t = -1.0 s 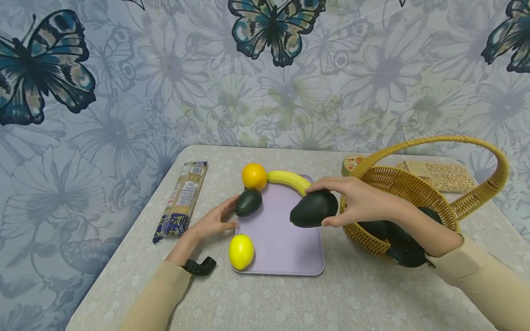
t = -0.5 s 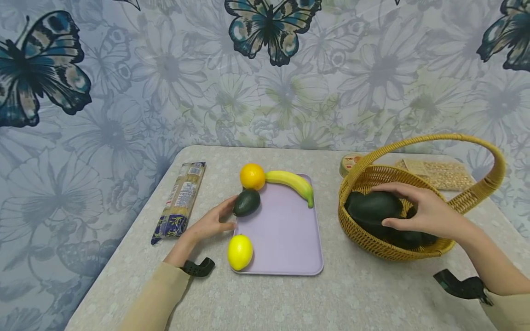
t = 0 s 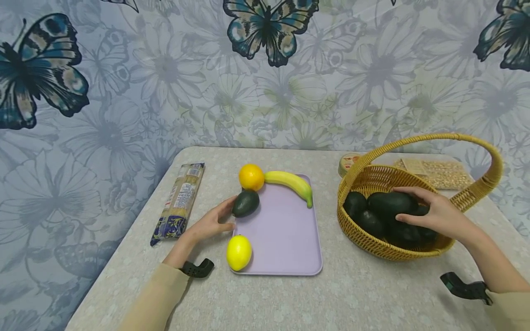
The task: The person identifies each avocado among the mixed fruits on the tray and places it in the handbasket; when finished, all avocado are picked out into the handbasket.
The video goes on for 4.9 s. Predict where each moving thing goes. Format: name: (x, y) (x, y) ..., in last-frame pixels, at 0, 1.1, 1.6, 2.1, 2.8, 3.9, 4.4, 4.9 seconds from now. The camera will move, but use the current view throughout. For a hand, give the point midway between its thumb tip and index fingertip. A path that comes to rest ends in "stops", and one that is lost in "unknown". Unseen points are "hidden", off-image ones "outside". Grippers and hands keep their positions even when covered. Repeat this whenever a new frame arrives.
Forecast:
right hand: (388, 203) (383, 199) (383, 188) (286, 183) (243, 191) (241, 198) (242, 202) (242, 206)

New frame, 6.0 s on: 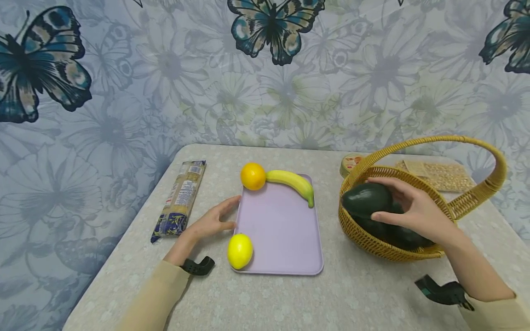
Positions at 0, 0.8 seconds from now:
dark green avocado: (368, 200) (400, 226)
right hand: (363, 199) (395, 223)

